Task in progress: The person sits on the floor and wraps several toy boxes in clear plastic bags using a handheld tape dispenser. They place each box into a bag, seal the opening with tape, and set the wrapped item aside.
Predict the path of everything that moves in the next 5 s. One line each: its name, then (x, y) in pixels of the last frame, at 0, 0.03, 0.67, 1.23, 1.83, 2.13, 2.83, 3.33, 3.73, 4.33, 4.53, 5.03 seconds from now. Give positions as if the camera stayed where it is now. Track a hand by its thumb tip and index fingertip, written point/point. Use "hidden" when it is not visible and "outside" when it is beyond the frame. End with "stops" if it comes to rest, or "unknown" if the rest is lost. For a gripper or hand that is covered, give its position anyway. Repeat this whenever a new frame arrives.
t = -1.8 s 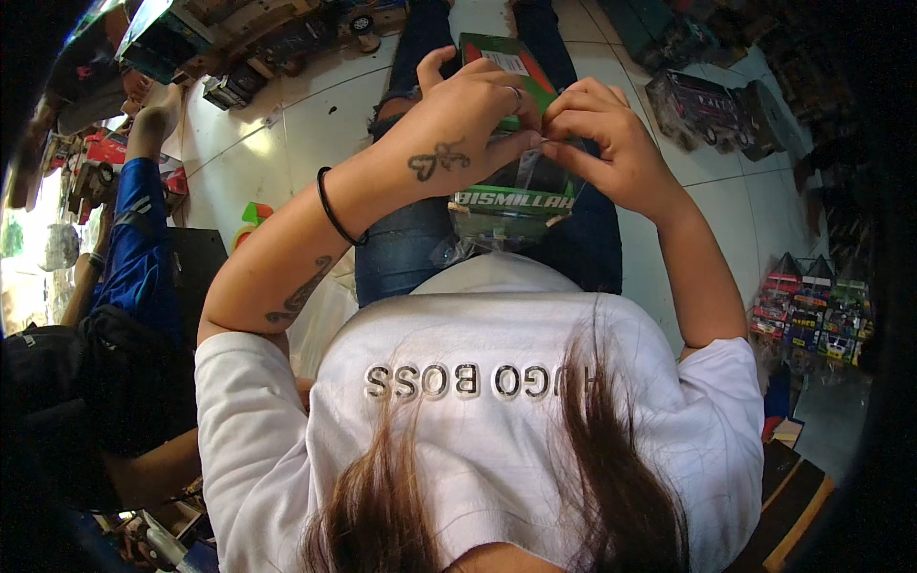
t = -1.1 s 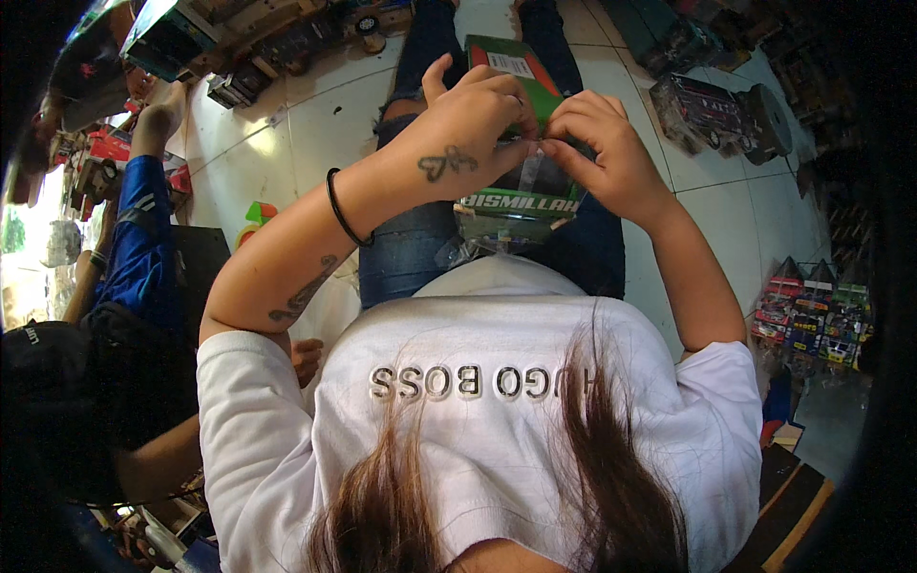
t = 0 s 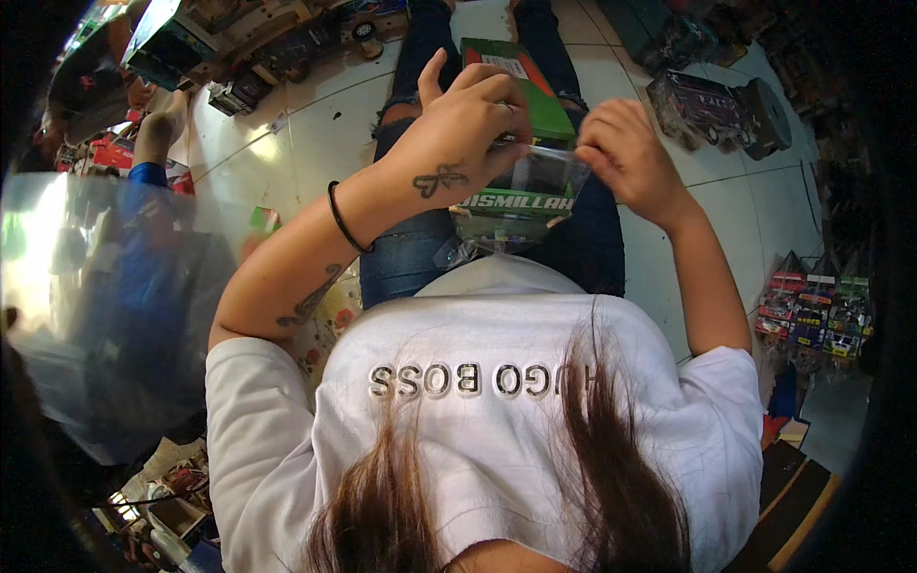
green toy bus in clear plastic wrap: (516, 146) (516, 146) (511, 147) (509, 144) (511, 147) (510, 145) (514, 142) (551, 66) (548, 48) (544, 31) (535, 23) (524, 22)
green and orange tape dispenser: (636, 175) (636, 175) (636, 175) (636, 175) (636, 175) (636, 175) (636, 175) (636, 175) (660, 159) (665, 29) (629, 9) outside
left hand: (513, 152)/(517, 141) (512, 152)/(515, 141) (512, 159)/(509, 143) (516, 143)/(509, 136) (505, 153)/(505, 143) (498, 156)/(492, 143) (479, 233)/(521, 170) (576, 155)/(600, 105) (584, 137)/(601, 94) (583, 102)/(593, 62) (586, 98)/(592, 59) (580, 107)/(588, 70)
right hand: (559, 152)/(569, 136) (563, 150)/(573, 133) (543, 160)/(551, 152) (534, 163)/(534, 146) (572, 153)/(583, 143) (548, 160)/(558, 153) (566, 149)/(571, 123) (637, 152)/(652, 128) (660, 170)/(665, 171) (692, 66)/(691, 39) (669, 48)/(657, 13) (646, 14)/outside

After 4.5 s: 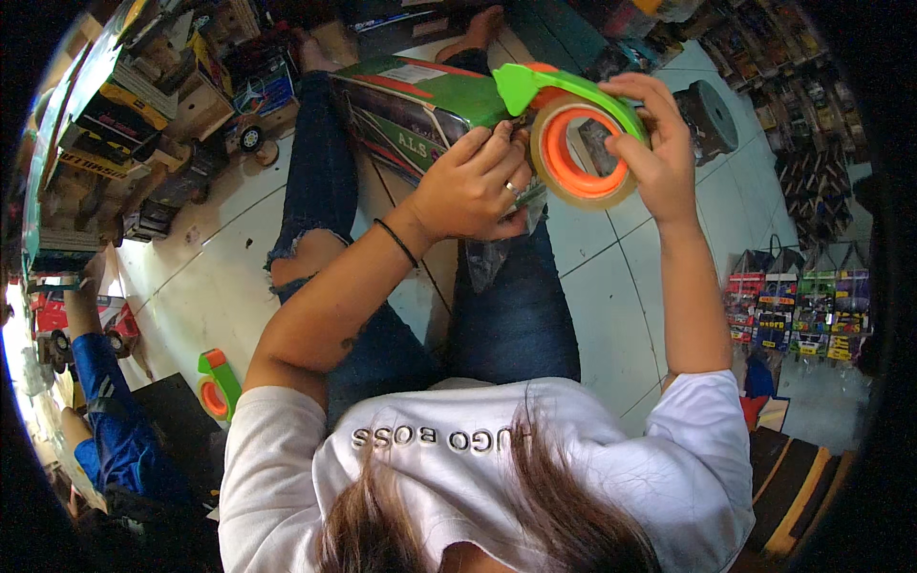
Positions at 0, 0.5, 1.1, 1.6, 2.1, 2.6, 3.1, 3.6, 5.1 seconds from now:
green toy bus in clear plastic wrap: (441, 122) (427, 120) (437, 125) (456, 108) (438, 109) (428, 105) (455, 109) (455, 109) (458, 127)
green and orange tape dispenser: (577, 136) (563, 127) (576, 229) (633, 298) (580, 76) (591, 88) (609, 167) (628, 152) (577, 231)
left hand: (513, 210)/(518, 161) (507, 219)/(514, 175) (501, 221)/(505, 181) (512, 186)/(513, 154) (513, 197)/(510, 164) (508, 184)/(506, 144) (518, 168)/(533, 159) (457, 46)/(460, 35) (474, 134)/(486, 99)
right hand: (621, 140)/(607, 89) (595, 105)/(563, 71) (597, 246)/(602, 198) (649, 306)/(657, 270) (602, 47)/(583, 14) (654, 90)/(614, 64) (661, 173)/(625, 146) (659, 160)/(658, 109) (591, 271)/(599, 233)

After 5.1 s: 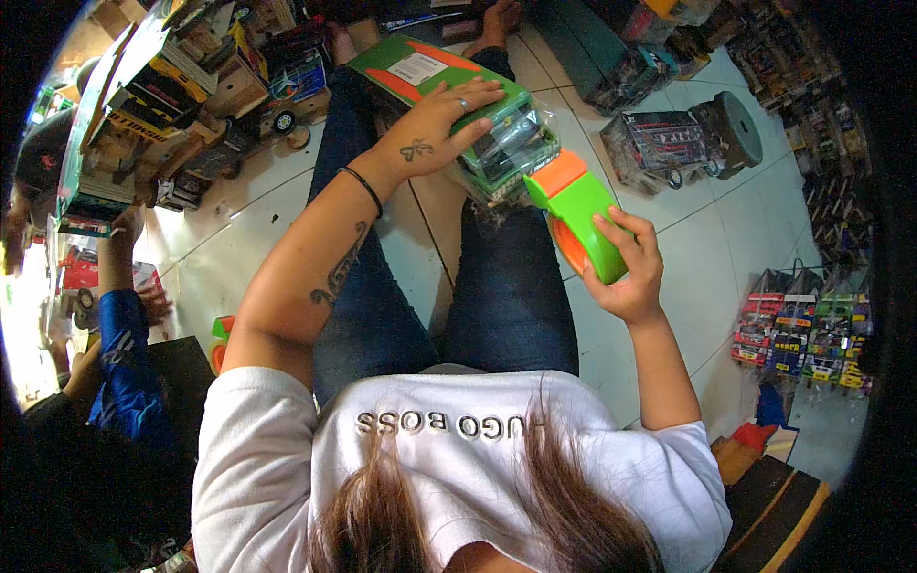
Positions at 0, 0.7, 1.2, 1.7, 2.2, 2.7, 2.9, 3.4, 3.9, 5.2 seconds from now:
green toy bus in clear plastic wrap: (458, 112) (465, 116) (462, 104) (477, 103) (432, 111) (396, 111) (387, 111) (390, 111) (389, 110) (683, 142)
green and orange tape dispenser: (576, 218) (562, 211) (614, 236) (606, 238) stops
left hand: (483, 124)/(497, 94) (520, 154)/(494, 89) (511, 235)/(546, 181) (436, 147)/(496, 59) (350, 181)/(357, 88) (329, 164)/(344, 119) (326, 167)/(342, 125) (319, 161)/(339, 125) (283, 156)/(308, 115) (154, 254)/(124, 247)
right hand: (594, 263)/(600, 223) (571, 253)/(564, 218) (629, 243)/(634, 230) (560, 127)/(535, 110) outside/(442, 4) (481, 136)/(487, 115) (461, 163)/(454, 139) (438, 211)/(447, 147) (433, 228)/(466, 115) (709, 105)/(714, 105)

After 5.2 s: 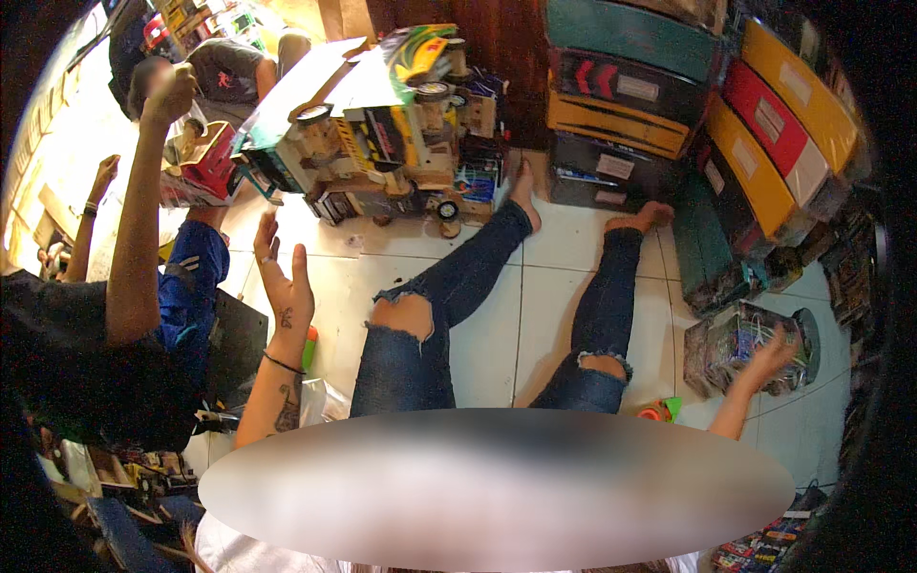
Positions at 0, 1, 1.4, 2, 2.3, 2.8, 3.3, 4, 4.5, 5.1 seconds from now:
black, yellow and green toy truck: (423, 57) (593, 243) (537, 377) (541, 327) (539, 330) (563, 344) (575, 363) (538, 363) stops
clear plastic bag: hidden (286, 438) (286, 438) (286, 438) (286, 438) (286, 438) (286, 438) (273, 442) (266, 429) (352, 418)
left hand: (301, 244)/(277, 218) (472, 363)/(397, 274) (497, 414)/(462, 311) (496, 315)/(500, 268) (493, 384)/(472, 311) (559, 429)/(491, 328) (523, 340)/(535, 293) (261, 397)/(251, 381) (246, 416)/(242, 415) (287, 356)/(316, 335)
right hand: (777, 318)/(783, 317) (666, 154)/(641, 159) (608, 303)/(584, 307) (647, 339)/(625, 327) (622, 243)/(572, 258) (677, 328)/(662, 296) (686, 368)/(685, 335) (685, 413)/(711, 393) (336, 410)/(339, 316) (295, 144)/(311, 125)

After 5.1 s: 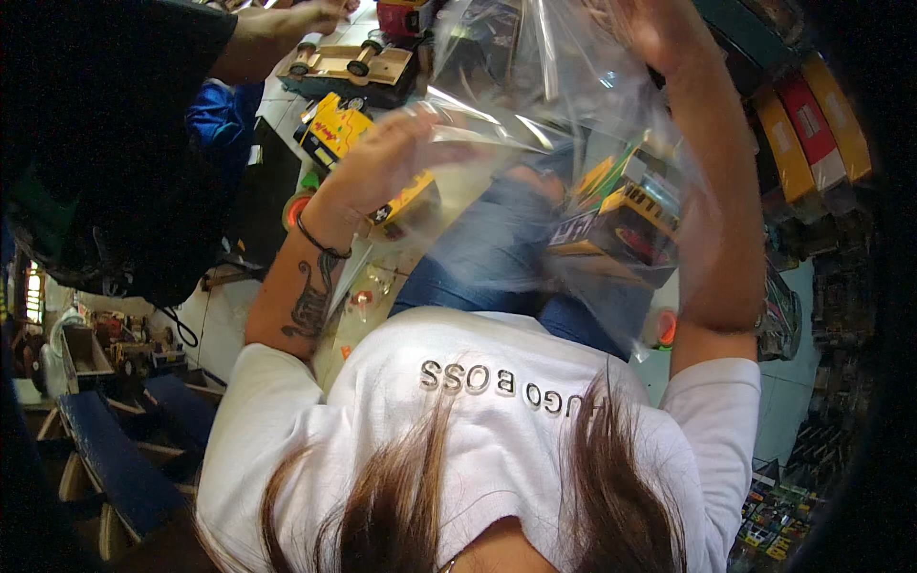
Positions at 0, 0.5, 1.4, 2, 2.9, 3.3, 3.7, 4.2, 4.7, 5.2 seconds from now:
clear plastic bag: (552, 172) (438, 148) (493, 155) (481, 200) (565, 142) hidden (697, 84) (705, 164) (676, 175) (684, 145)
left hand: (417, 134)/(448, 125) (356, 128)/(373, 115) (464, 157)/(439, 113) (472, 204)/(472, 229) (517, 81)/(494, 65) outside (647, 19)/(635, 11) (584, 145)/(575, 141) (603, 134)/(600, 129) (620, 127)/(613, 121)
right hand: outside (509, 244)/(527, 237) (521, 130)/(555, 95) (492, 237)/(503, 228) (600, 114)/(613, 120) (809, 58)/(804, 63) (768, 84)/(764, 96) (677, 172)/(665, 176) (658, 167)/(665, 167) (691, 171)/(706, 178)

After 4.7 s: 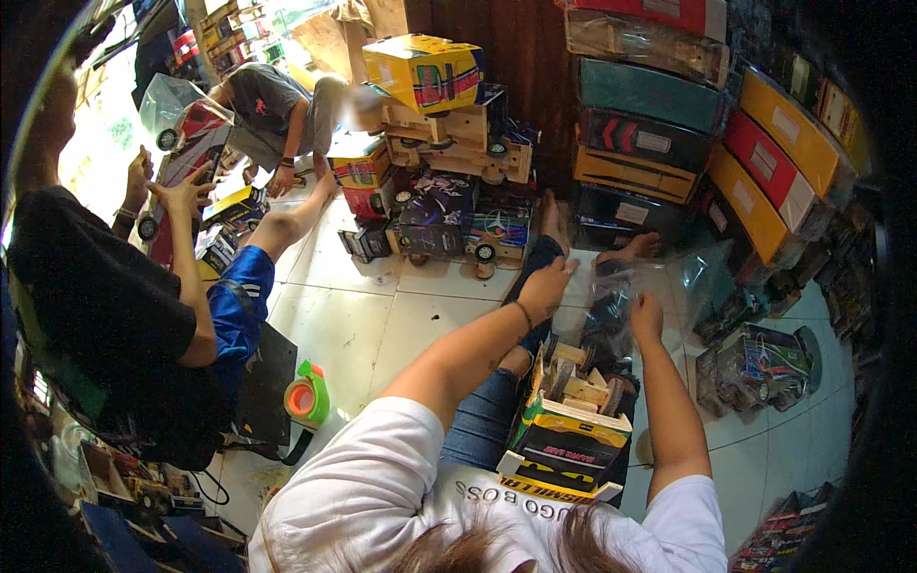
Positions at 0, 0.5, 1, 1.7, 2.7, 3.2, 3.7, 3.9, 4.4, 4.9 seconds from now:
black, yellow and green toy truck: (573, 430) (573, 430) (573, 430) (561, 454) (593, 309) (615, 344) (617, 324) (594, 313) (561, 385) (560, 393)
clear plastic bag: (645, 301) (635, 284) (620, 392) (643, 455) (625, 274) (653, 346) (618, 304) (599, 294) (535, 368) (541, 386)
left hand: (564, 288)/(561, 282) (567, 293)/(561, 287) (488, 461)/(505, 457) (474, 413)/(493, 420) (540, 338)/(532, 337) (537, 336)/(539, 341) (557, 390)/(519, 336) (585, 397)/(542, 340) (464, 482)/(481, 461) (436, 276)/(436, 250)
right hand: (626, 299)/(633, 295) (648, 306)/(666, 306) (612, 488)/(613, 498) (620, 447)/(613, 427) (627, 321)/(619, 316) (625, 387)/(613, 385) (623, 329)/(609, 331) (612, 296)/(599, 299) (499, 397)/(529, 392) (706, 366)/(691, 371)

